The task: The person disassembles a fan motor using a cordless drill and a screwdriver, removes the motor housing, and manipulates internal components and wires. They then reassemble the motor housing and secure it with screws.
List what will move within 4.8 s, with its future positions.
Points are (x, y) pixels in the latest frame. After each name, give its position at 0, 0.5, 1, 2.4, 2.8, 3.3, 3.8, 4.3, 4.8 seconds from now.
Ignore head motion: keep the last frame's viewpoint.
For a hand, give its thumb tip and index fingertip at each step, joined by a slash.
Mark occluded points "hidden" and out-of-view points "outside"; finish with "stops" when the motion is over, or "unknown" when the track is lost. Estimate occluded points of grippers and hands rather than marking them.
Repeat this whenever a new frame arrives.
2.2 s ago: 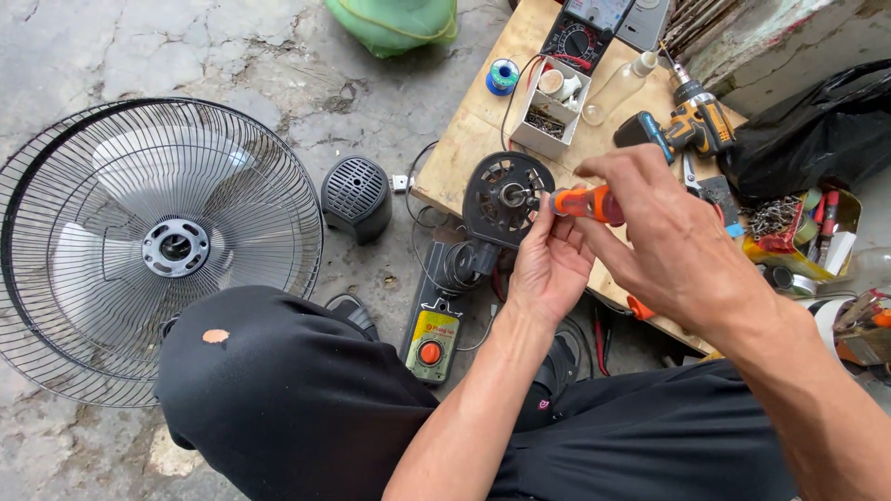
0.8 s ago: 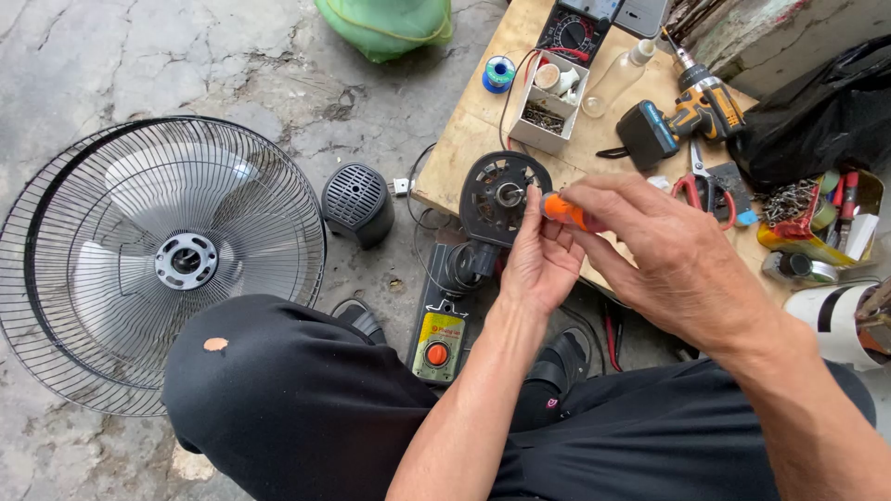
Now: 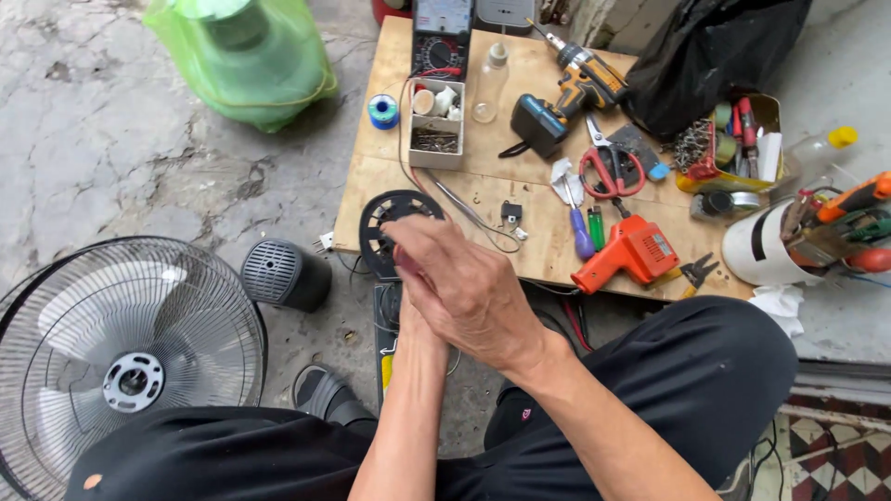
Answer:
orange-handled screwdriver: (401, 252) (399, 241) (419, 224) (389, 251) (416, 232) (625, 165) (638, 198) (642, 181) (583, 264)
left hand: (439, 224)/(460, 220) (444, 223)/(457, 225) (403, 237)/(421, 241) (348, 261)/(362, 251) (357, 260)/(368, 250) (500, 272)/(497, 256) (528, 189)/(530, 187) (546, 156)/(537, 158) (502, 201)/(501, 200)
right hand: (390, 271)/(381, 224) (406, 260)/(387, 219) (399, 242)/(401, 226) (393, 258)/(412, 249) (402, 235)/(440, 217) (631, 180)/(636, 176) (640, 203)/(642, 197) (653, 192)/(647, 182) (602, 280)/(590, 265)

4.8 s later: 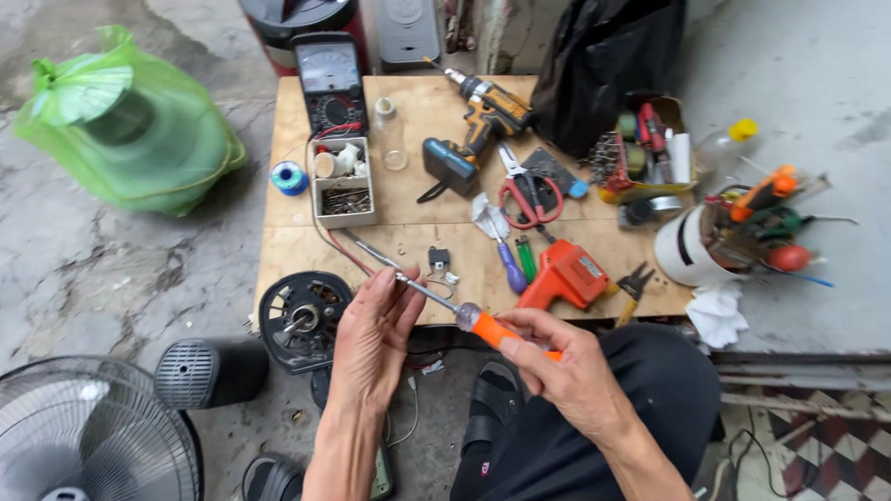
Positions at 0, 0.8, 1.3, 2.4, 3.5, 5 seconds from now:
orange-handled screwdriver: (486, 327) (495, 358) (481, 342) (446, 364) (455, 363) outside
small metal screw: (401, 277) (415, 289) (434, 238) hidden (454, 274) (443, 326)
left hand: (390, 277)/(393, 272) (408, 278)/(417, 277) (439, 279)/(443, 246) (433, 275)/(439, 275) (448, 278)/(453, 282) (437, 340)/(449, 327)
right hand: (505, 344)/(496, 325) (509, 368)/(489, 351) (479, 366)/(485, 332) (613, 174)/(624, 174) (614, 165)/(632, 170) (481, 289)/(483, 271)

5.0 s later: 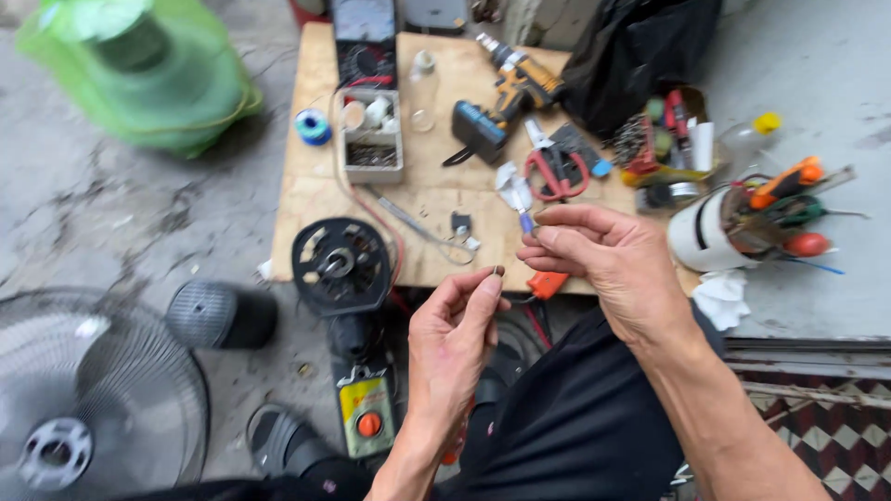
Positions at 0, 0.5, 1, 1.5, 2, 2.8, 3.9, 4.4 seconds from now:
orange-handled screwdriver: (454, 443) hidden hidden hidden hidden hidden (350, 381) (332, 367)
small metal screw: (498, 271) (422, 305) (423, 302) (429, 306) (430, 308) (381, 316) hidden (303, 302)
left hand: (494, 283)/(502, 273) (422, 319)/(421, 304) (420, 316)/(418, 299) (426, 319)/(425, 304) (426, 323)/(426, 309) (389, 330)/(382, 311) (276, 308)/(294, 303) (286, 306)/(312, 305)
right hand: (542, 236)/(541, 221) (433, 301)/(434, 288) (438, 292)/(437, 281) (439, 304)/(436, 291) (435, 309)/(432, 296) (407, 327)/(375, 321) (375, 408)/(380, 375) (377, 377)/(361, 349)

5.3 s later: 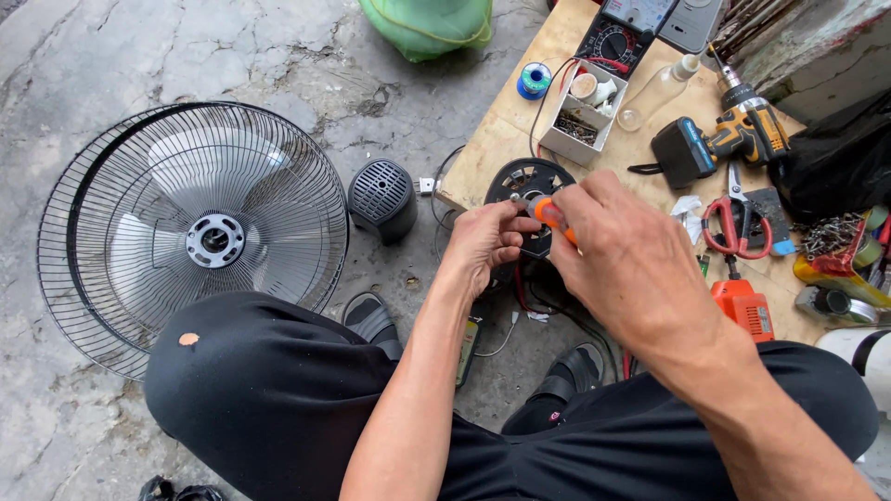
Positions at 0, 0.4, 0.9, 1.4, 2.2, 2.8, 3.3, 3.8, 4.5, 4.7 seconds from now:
orange-handled screwdriver: (547, 212) (542, 202) (535, 203) (517, 202) (508, 207) (500, 203) (506, 205) (502, 204) (511, 205) (521, 197)
left hand: (518, 210)/(527, 207) (503, 213)/(517, 208) (481, 210)/(474, 191) (487, 222)/(481, 194) (497, 208)/(484, 182) (496, 207)/(484, 180) (501, 213)/(494, 188) (501, 208)/(501, 195) (482, 200)/(485, 188) (483, 199)/(485, 192)
right hand: (562, 225)/(567, 220) (557, 215)/(567, 205) (542, 213)/(553, 197) (519, 206)/(545, 199) (542, 217)/(524, 220) (499, 202)/(530, 213) (513, 211)/(542, 210) (532, 213)/(521, 207) (559, 219)/(538, 210) (522, 200)/(569, 205)

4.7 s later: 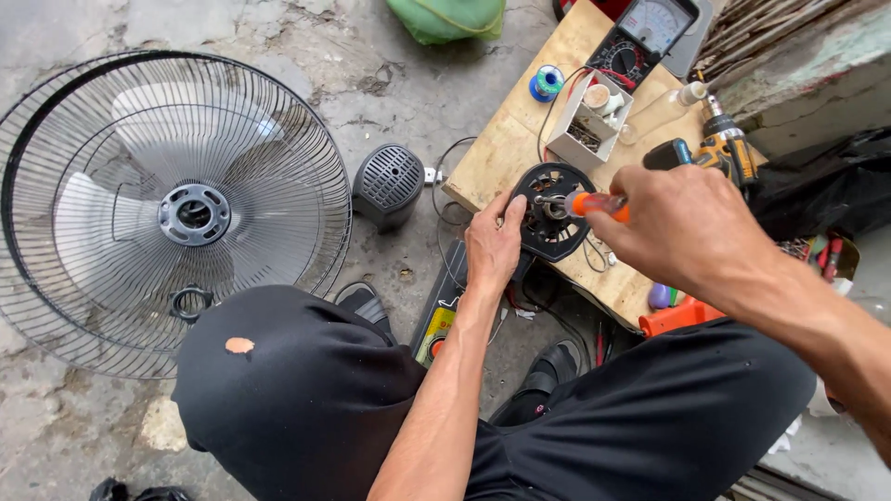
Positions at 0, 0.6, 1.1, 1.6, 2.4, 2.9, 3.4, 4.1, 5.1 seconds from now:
orange-handled screwdriver: (582, 203) (670, 248) (704, 269) (691, 278) (704, 273) (698, 270) (705, 269) (689, 278) (715, 272)
fan motor with round black front plate: (553, 210) (594, 230) (628, 233) (643, 233) (641, 237) (638, 235) (640, 236) (641, 240) (650, 243)
left hand: (521, 198)/(513, 190) (577, 227)/(575, 207) (621, 245)/(625, 221) (632, 249)/(642, 225) (632, 253)/(635, 224) (626, 253)/(636, 225) (626, 254)/(638, 228) (629, 254)/(635, 229) (643, 253)/(644, 231)
right hand: (587, 207)/(627, 216) (675, 264)/(667, 233) (703, 274)/(689, 281) (686, 292)/(697, 266) (698, 278)/(709, 264) (695, 278)/(706, 270) (701, 276)/(716, 272) (685, 287)/(693, 272) (719, 283)/(708, 280)

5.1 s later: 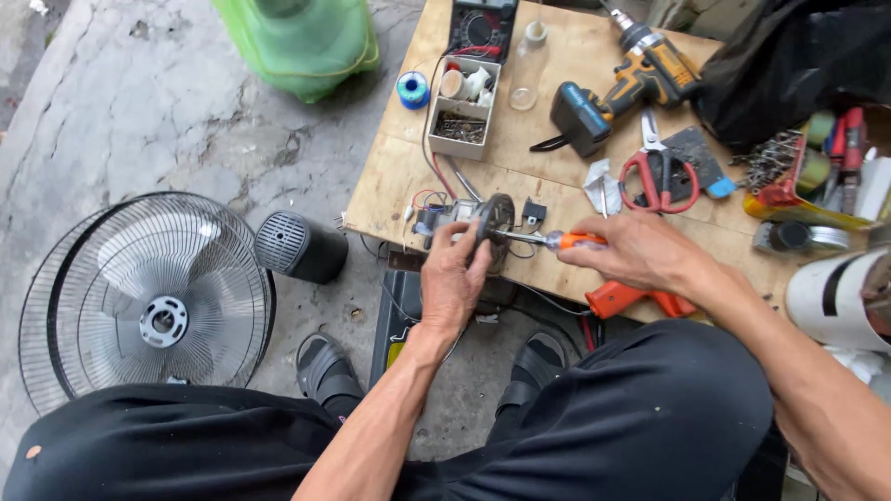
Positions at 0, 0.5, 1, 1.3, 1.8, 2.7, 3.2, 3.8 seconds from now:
orange-handled screwdriver: (568, 241) (499, 235) (474, 256) (473, 255) (471, 256) (471, 257) (476, 259) (461, 253)
fan motor with round black front plate: (493, 231) (417, 230) stops
left hand: (485, 245)/(483, 220) (381, 232)/(391, 219) (378, 234)/(388, 222) (375, 233)/(386, 222) (376, 234)/(388, 224) (375, 233)/(387, 223) (378, 235)/(387, 219) (383, 234)/(384, 219)
right hand: (564, 255)/(575, 250) (514, 251)/(509, 228) (487, 270)/(485, 262) (487, 269)/(495, 275) (483, 272)/(482, 256) (484, 273)/(485, 271) (483, 272)/(491, 265) (465, 269)/(491, 273)

